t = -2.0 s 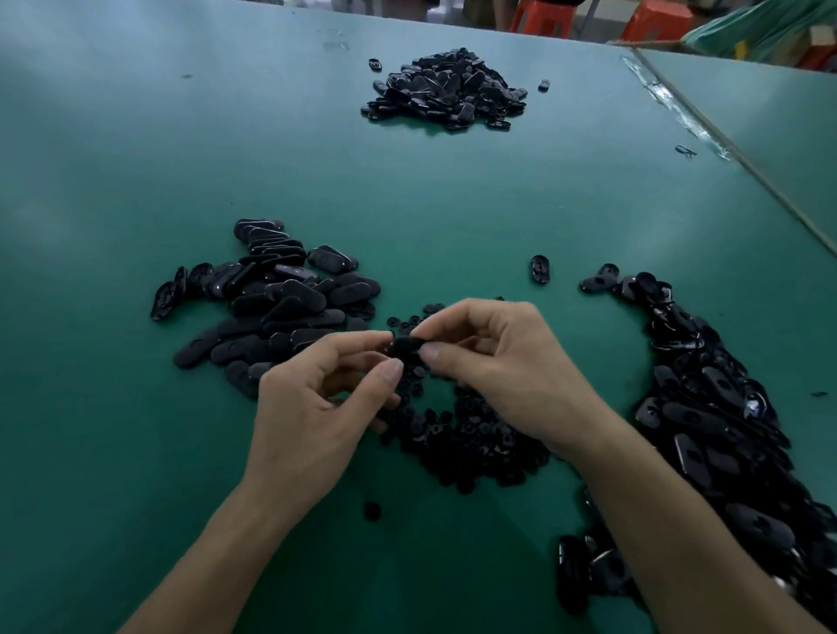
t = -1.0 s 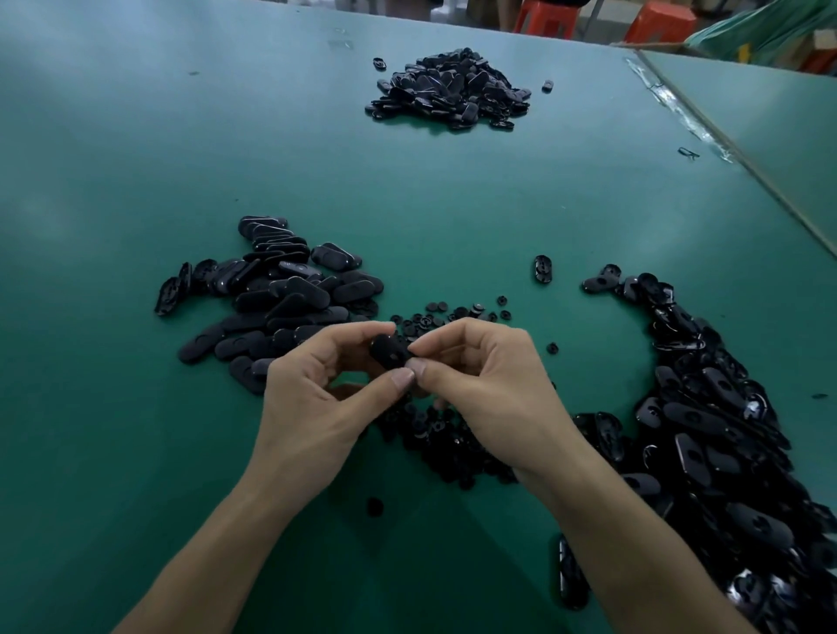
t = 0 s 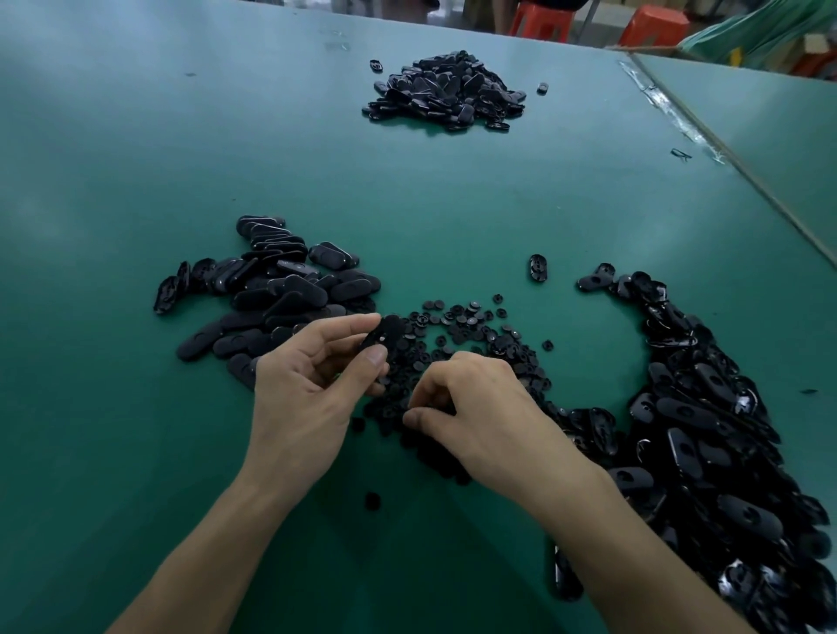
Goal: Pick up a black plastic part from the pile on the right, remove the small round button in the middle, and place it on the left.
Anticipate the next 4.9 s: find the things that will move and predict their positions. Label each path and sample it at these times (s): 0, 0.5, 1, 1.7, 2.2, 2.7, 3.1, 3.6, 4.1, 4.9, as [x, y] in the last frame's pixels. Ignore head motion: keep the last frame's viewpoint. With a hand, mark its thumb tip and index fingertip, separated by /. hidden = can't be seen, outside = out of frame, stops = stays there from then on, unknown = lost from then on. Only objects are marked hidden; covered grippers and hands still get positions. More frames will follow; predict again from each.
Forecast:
black oval plastic part: [383, 336] [381, 336] [385, 339] [385, 340] [387, 343] [389, 347] [387, 340] [385, 338] [397, 349] [398, 358]
left hand: [380, 349]/[380, 316] [380, 350]/[380, 318] [386, 354]/[384, 322] [386, 354]/[385, 323] [384, 357]/[384, 329] [390, 362]/[389, 331] [387, 356]/[383, 330] [385, 353]/[379, 329] [393, 363]/[393, 335] [401, 373]/[408, 339]
right hand: [399, 406]/[411, 410] [404, 408]/[410, 401] [403, 397]/[411, 388] [420, 385]/[411, 374] [418, 389]/[401, 358] [416, 384]/[411, 377] [399, 374]/[389, 356] [403, 355]/[406, 363] [414, 355]/[410, 338] [415, 362]/[405, 359]

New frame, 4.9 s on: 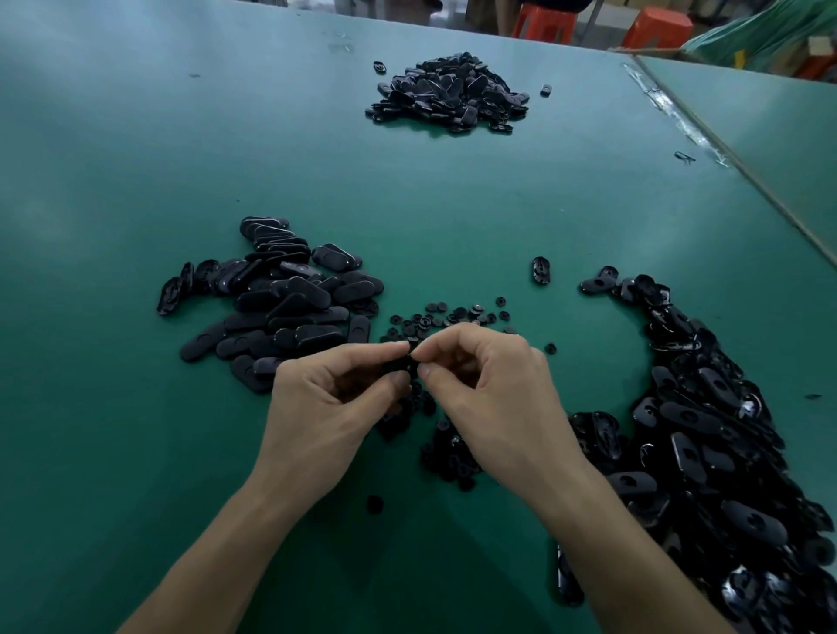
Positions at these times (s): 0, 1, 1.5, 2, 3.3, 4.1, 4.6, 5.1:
black oval plastic part: [402, 362] [400, 365] [401, 366] [391, 371] [402, 380] [308, 337] [300, 341] hidden
black oval plastic part: [540, 271] [540, 271] [540, 271] [540, 271] [540, 271] [540, 271] [517, 283] [400, 359]
left hand: [404, 376]/[412, 343] [410, 381]/[411, 350] [408, 383]/[411, 351] [403, 379]/[404, 359] [411, 389]/[402, 367] [328, 331]/[319, 322] [318, 343]/[302, 324] [374, 341]/[382, 360]
right hand: [419, 366]/[409, 363] [416, 369]/[407, 360] [417, 365]/[407, 365] [419, 370]/[388, 359] [420, 381]/[409, 376] [536, 292]/[528, 256] [526, 289]/[516, 272] [408, 369]/[405, 355]

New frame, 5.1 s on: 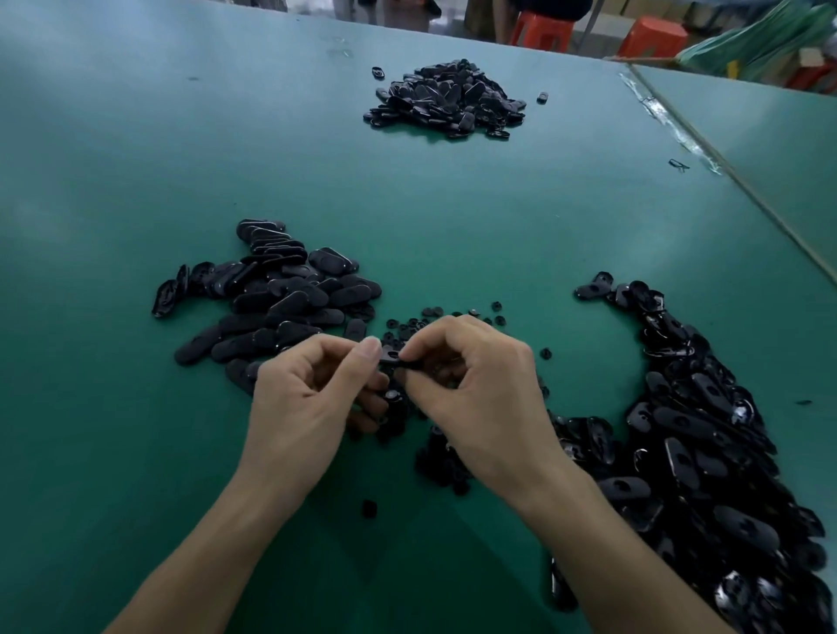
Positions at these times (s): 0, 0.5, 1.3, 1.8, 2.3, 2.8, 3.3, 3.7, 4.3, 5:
black oval plastic part: [396, 362] [396, 371] [375, 352] [390, 354] [387, 352] [387, 350] [382, 354] [399, 363] [390, 366] [392, 370]
left hand: [371, 344]/[379, 363] [395, 360]/[384, 350] [374, 354]/[378, 317] [383, 366]/[383, 335] [381, 363]/[377, 324] [389, 366]/[372, 321] [390, 373]/[371, 324] [396, 377]/[392, 353] [391, 381]/[397, 352] [396, 384]/[398, 355]
right hand: [405, 372]/[402, 358] [402, 366]/[401, 359] [421, 374]/[418, 353] [440, 367]/[437, 368] [443, 355]/[427, 348] [406, 346]/[408, 340] [397, 368]/[390, 371] [409, 364]/[407, 372] [404, 365]/[395, 359] [406, 362]/[393, 361]

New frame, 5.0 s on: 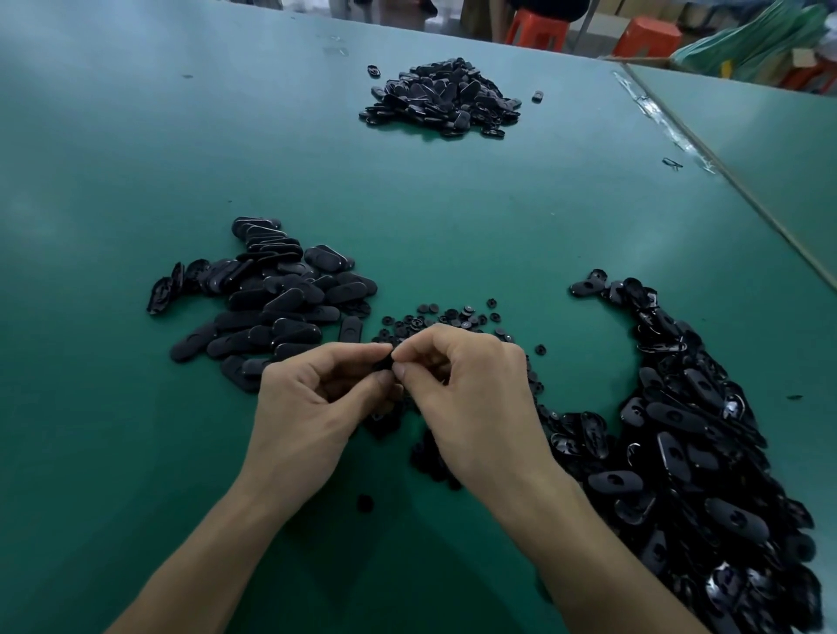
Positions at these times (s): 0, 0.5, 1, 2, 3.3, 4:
black oval plastic part: [385, 362] [376, 361] [394, 368] [393, 378] [314, 317] [319, 337]
left hand: [390, 379]/[392, 350] [378, 369]/[385, 351] [392, 382]/[394, 351] [399, 395]/[393, 365] [326, 326]/[295, 300] [359, 354]/[270, 278]
right hand: [400, 358]/[387, 357] [393, 373]/[377, 362] [405, 376]/[400, 368] [409, 384]/[406, 380] [427, 364]/[410, 349] [444, 373]/[428, 368]

